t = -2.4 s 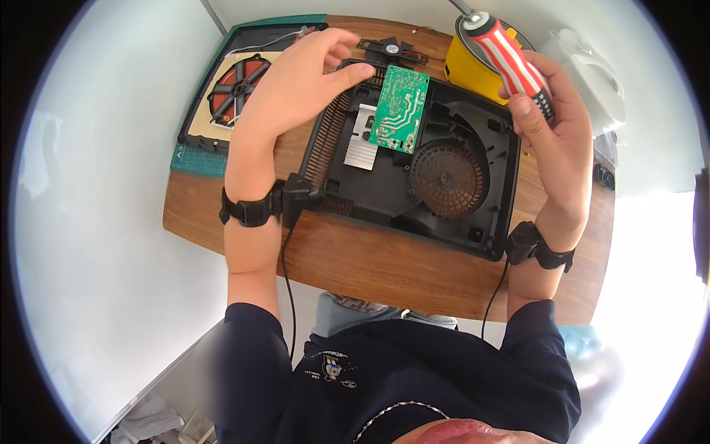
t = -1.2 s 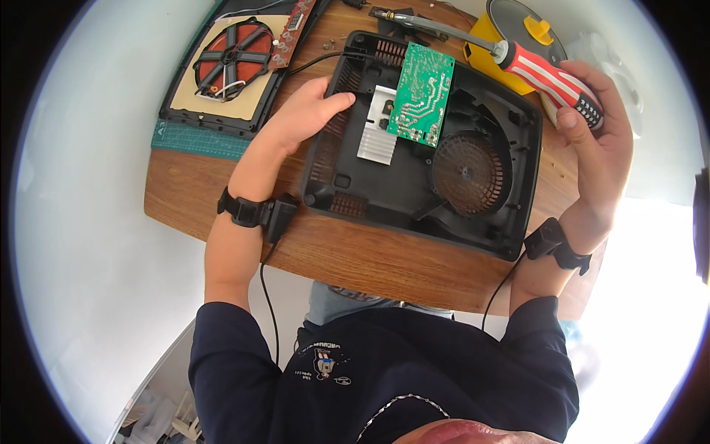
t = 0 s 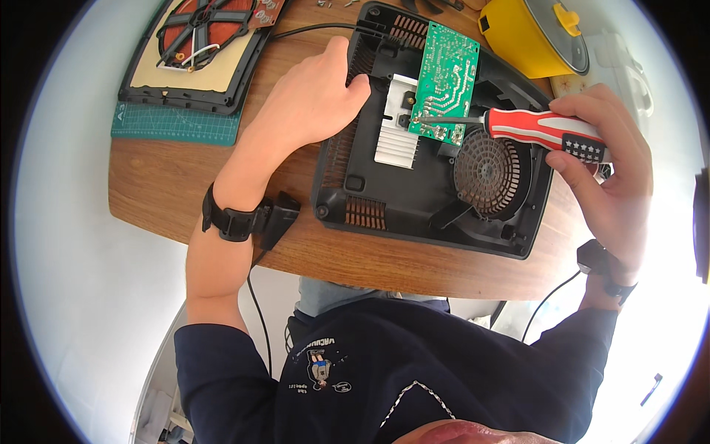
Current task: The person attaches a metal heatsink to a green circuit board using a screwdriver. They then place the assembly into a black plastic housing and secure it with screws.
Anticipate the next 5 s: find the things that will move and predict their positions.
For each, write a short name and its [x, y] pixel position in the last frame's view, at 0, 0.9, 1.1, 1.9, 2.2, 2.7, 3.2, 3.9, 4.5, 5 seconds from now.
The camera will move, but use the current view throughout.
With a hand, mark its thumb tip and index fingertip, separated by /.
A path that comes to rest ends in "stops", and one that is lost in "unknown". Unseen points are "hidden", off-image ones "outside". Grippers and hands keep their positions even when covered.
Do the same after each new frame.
stars-and-stripes screwdriver: [513, 124] [495, 116] [492, 118] [429, 126] [437, 121] [443, 125] [439, 118] [449, 121] [437, 134] [435, 133]
left hand: [359, 77]/[337, 70] [361, 75]/[341, 69] [362, 74]/[340, 69] [364, 70]/[341, 65] [365, 69]/[344, 62] [363, 68]/[344, 61] [363, 68]/[343, 62] [362, 68]/[341, 62] [363, 68]/[344, 60] [362, 67]/[347, 59]
right hand: [555, 157]/[562, 111] [551, 145]/[544, 98] [553, 145]/[542, 99] [511, 148]/[446, 116] [514, 138]/[448, 81] [498, 120]/[439, 38] [490, 123]/[464, 36] [516, 120]/[449, 29] [491, 129]/[444, 30] [478, 128]/[443, 14]

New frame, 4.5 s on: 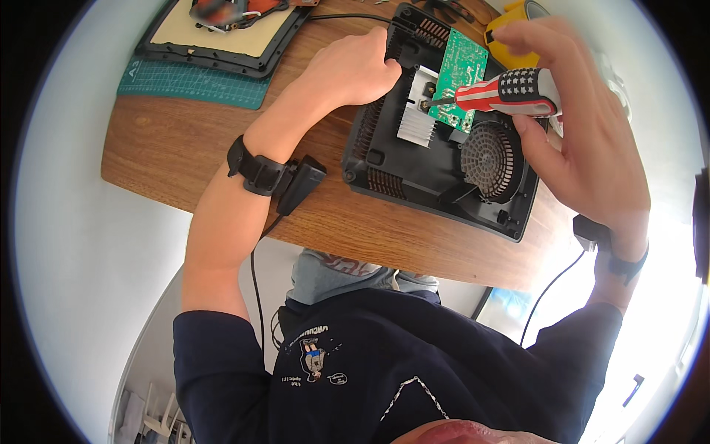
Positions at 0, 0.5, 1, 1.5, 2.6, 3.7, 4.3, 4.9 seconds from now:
right hand: [512, 101]/[500, 34] [506, 97]/[502, 25] [518, 96]/[500, 23] [512, 115]/[493, 35] [518, 108]/[502, 54] [532, 109]/[501, 47] [509, 101]/[505, 34] [514, 99]/[507, 35]

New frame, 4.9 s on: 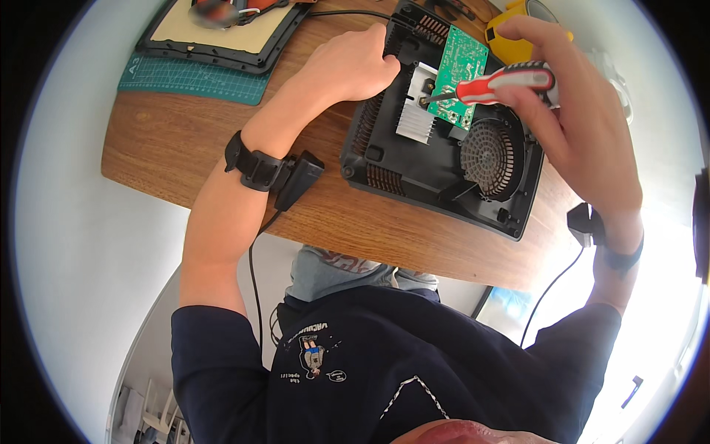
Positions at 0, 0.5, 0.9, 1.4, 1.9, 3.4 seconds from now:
stars-and-stripes screwdriver: [481, 90] [480, 94] [478, 95] [473, 88] [486, 66] [481, 75]
left hand: [387, 58]/[369, 52] [387, 58]/[369, 51] [389, 58]/[372, 51] [391, 61]/[375, 51] [386, 58]/[371, 50] [394, 133]/[411, 85]
right hand: [514, 94]/[506, 28] [511, 101]/[501, 28] [514, 103]/[492, 52] [514, 96]/[517, 38] [511, 46]/outside [476, 62]/outside

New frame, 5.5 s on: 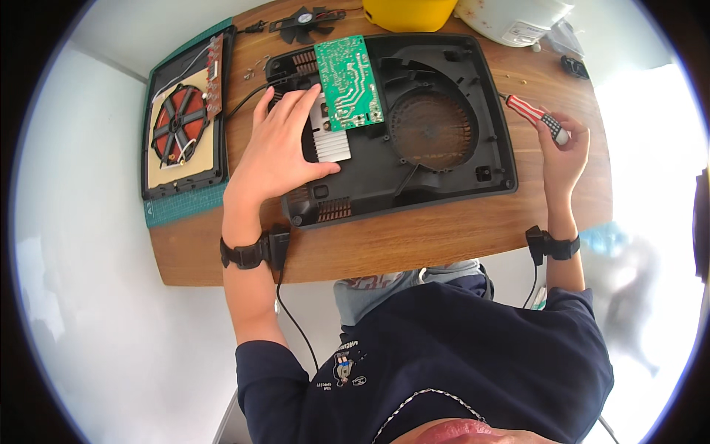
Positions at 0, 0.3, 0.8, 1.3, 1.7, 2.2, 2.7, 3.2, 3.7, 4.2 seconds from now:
green circuit board with metal heatsink: [342, 97] [342, 97] [342, 97] [340, 90] [338, 84] [338, 87] [342, 88] [346, 89] [341, 76] [403, 100]
left hand: [330, 165]/[320, 87] [333, 164]/[319, 86] [327, 162]/[322, 89] [332, 151]/[315, 83] [327, 139]/[312, 82] [336, 140]/[315, 81] [339, 147]/[320, 80] [343, 159]/[321, 76] [354, 129]/[324, 46] [440, 190]/[432, 83]
right hand: [539, 122]/[556, 119] [523, 130]/[533, 114] [522, 123]/[527, 107] [518, 113]/[526, 92] [413, 122]/[395, 82] [393, 114]/[384, 93] [398, 122]/[383, 92] [395, 137]/[386, 81] [405, 110]/[384, 79] [443, 88]/[387, 101]

